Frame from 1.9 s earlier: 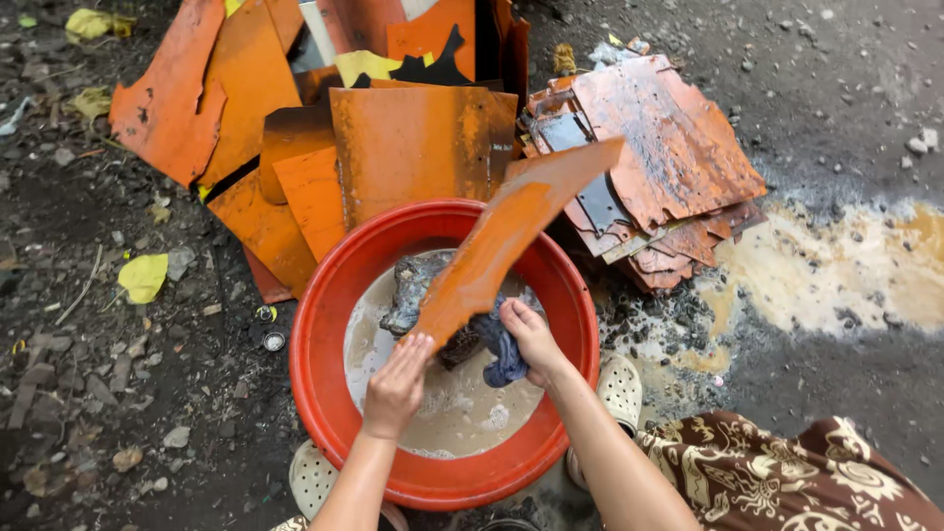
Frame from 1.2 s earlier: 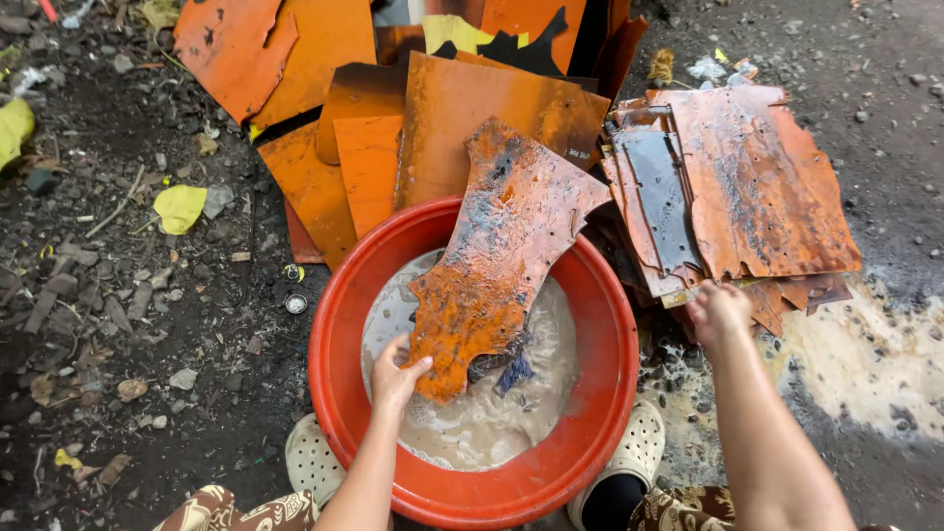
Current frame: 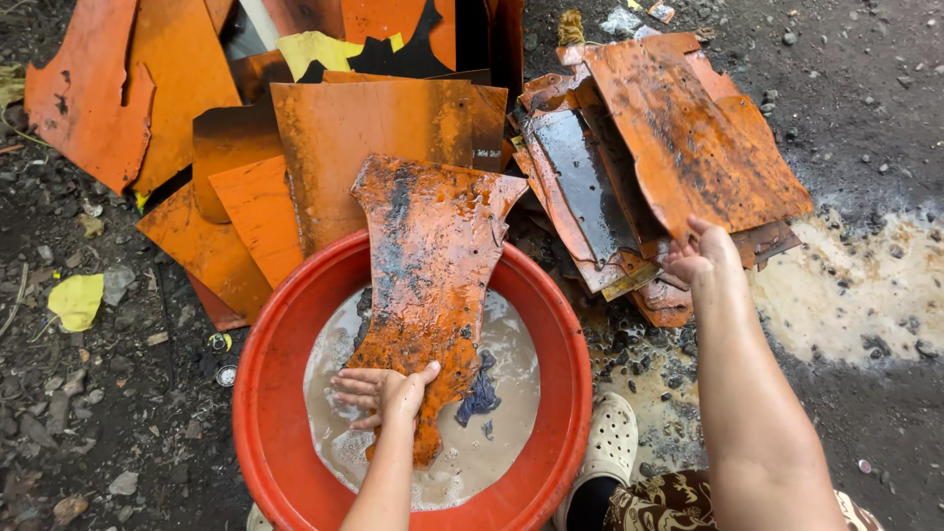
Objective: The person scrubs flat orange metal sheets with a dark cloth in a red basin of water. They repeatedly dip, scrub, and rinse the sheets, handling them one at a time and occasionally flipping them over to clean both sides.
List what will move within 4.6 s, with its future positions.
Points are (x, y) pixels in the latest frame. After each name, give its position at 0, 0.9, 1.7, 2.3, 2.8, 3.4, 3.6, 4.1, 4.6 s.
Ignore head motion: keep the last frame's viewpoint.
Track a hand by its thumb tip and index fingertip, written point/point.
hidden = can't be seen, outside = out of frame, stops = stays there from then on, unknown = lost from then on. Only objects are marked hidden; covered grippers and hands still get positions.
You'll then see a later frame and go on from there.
irregular orange metal sheet with curved edges: (428, 288) (428, 287) (419, 298) (427, 266) (421, 271) (417, 262) (417, 269) (420, 273) (424, 266)
dark cloth: (478, 394) (478, 394) (478, 394) (473, 395) (440, 403) (380, 335) (389, 315) (399, 293) (399, 266)
broad orange metal sheet with dark stains: (696, 140) (809, 103) outside outside outside hidden hidden hidden hidden
left hand: (436, 365)/(337, 375) (439, 363)/(342, 371) (428, 370)/(332, 379) (408, 381)/(340, 357) (390, 386)/(347, 347) (427, 405)/(351, 348) (429, 405)/(350, 352) (430, 403)/(348, 352) (432, 398)/(349, 346)
right hand: (695, 216)/(687, 225) (771, 219)/(791, 174) (472, 352)/(476, 332) (474, 404)/(478, 379) (461, 409)/(449, 389) (402, 337)/(380, 321) (397, 308)/(384, 286) (397, 313)/(408, 281) (403, 282)/(401, 261)

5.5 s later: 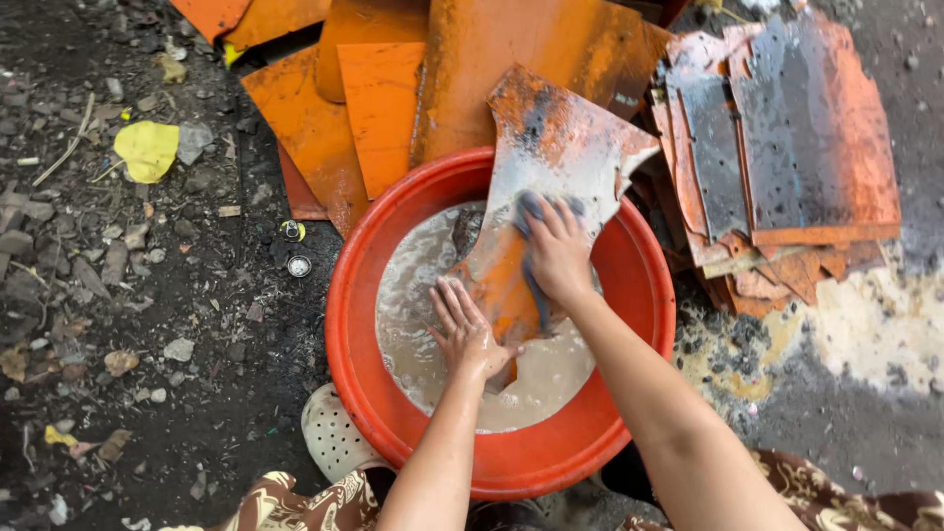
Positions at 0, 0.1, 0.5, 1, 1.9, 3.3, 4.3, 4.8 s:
irregular orange metal sheet with curved edges: (543, 214) (546, 216) (546, 216) (539, 238) (546, 218) (542, 224) (543, 223) (558, 222)
dark cloth: (534, 221) (511, 223) (545, 190) (520, 207) (537, 203) (574, 190) (588, 300) (566, 352)
left hand: (524, 350)/(451, 283) (525, 350)/(451, 283) (525, 355)/(450, 287) (524, 367)/(448, 296) (527, 354)/(451, 284) (525, 358)/(452, 289) (525, 355)/(449, 287) (489, 356)/(441, 310)
right hand: (536, 244)/(531, 220) (506, 254)/(505, 230) (535, 216)/(537, 192) (501, 243)/(510, 221) (519, 239)/(526, 214) (553, 223)/(566, 189) (582, 332)/(588, 306) (529, 398)/(534, 357)

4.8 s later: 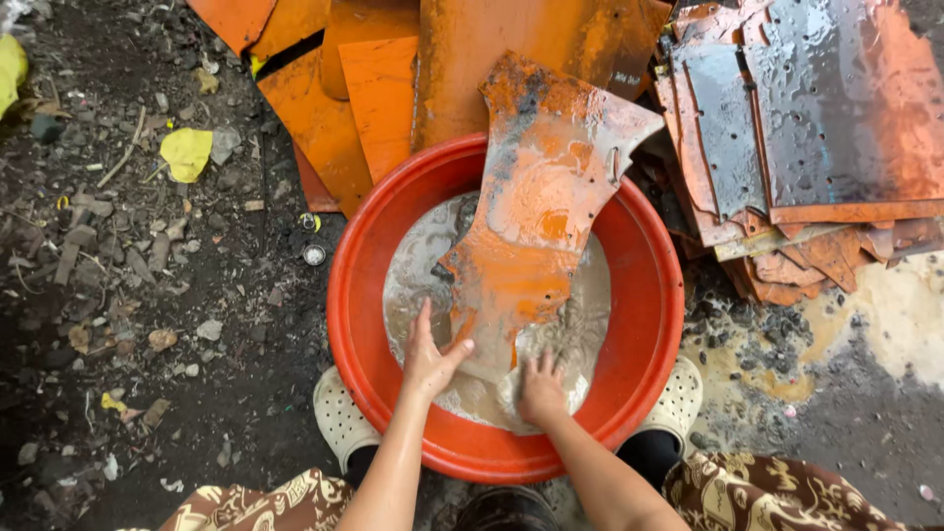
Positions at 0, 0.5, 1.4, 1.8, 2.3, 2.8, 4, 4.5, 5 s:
irregular orange metal sheet with curved edges: (541, 207) (532, 209) (531, 193) (536, 206) (534, 196) (531, 209) (527, 204) (523, 186) (543, 177)
dark cloth: (546, 338) (515, 397) (435, 272) (457, 278) (479, 283) (522, 373) (470, 308) (467, 306) (462, 320)
left hand: (471, 340)/(425, 294) (464, 348)/(448, 329) (464, 341)/(456, 335) (471, 340)/(454, 331) (469, 337)/(451, 331) (453, 337)/(448, 325) (451, 348)/(450, 340) (461, 343)/(458, 333) (450, 327)/(455, 318)
right hand: (524, 386)/(530, 346) (521, 392)/(506, 376) (443, 276)/(446, 268) (458, 290)/(464, 283) (491, 292)/(496, 281) (527, 397)/(526, 377) (487, 314)/(473, 288) (492, 325)/(475, 301) (485, 339)/(472, 306)

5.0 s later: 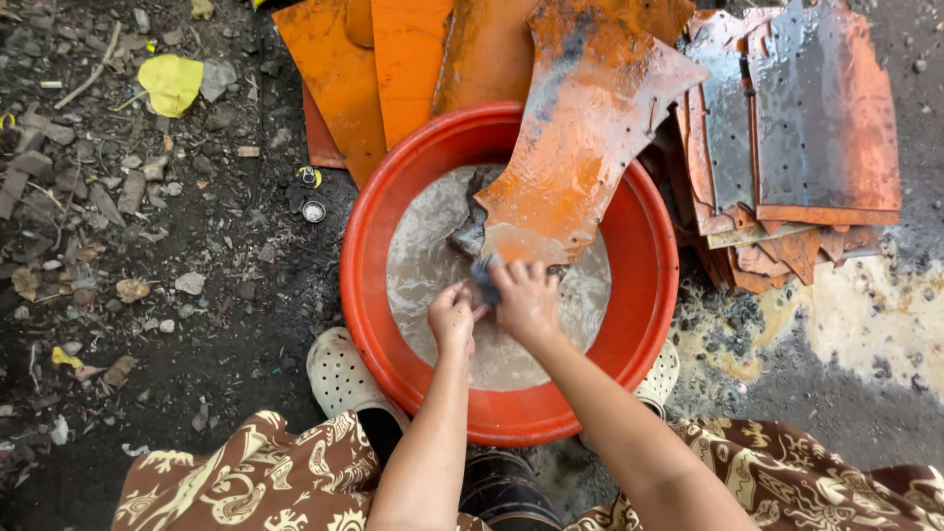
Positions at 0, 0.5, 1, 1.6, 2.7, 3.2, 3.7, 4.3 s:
irregular orange metal sheet with curved edges: (578, 140) (576, 142) (578, 139) (584, 137) (584, 147) (598, 138) (598, 139) (592, 143)
dark cloth: (488, 279) (489, 306) (507, 298) (515, 268) (538, 353) (493, 266) (499, 260) (518, 243)
left hand: (467, 287)/(471, 279) (468, 283)/(470, 279) (467, 281)/(469, 275) (467, 279)/(467, 273) (502, 295)/(468, 266) (497, 294)/(469, 261) (497, 291)/(475, 264) (485, 280)/(477, 264)
right hand: (510, 299)/(500, 265) (504, 314)/(488, 299) (518, 303)/(497, 293) (531, 290)/(514, 268) (545, 361)/(533, 344) (488, 292)/(492, 267) (504, 271)/(513, 253) (531, 256)/(532, 245)

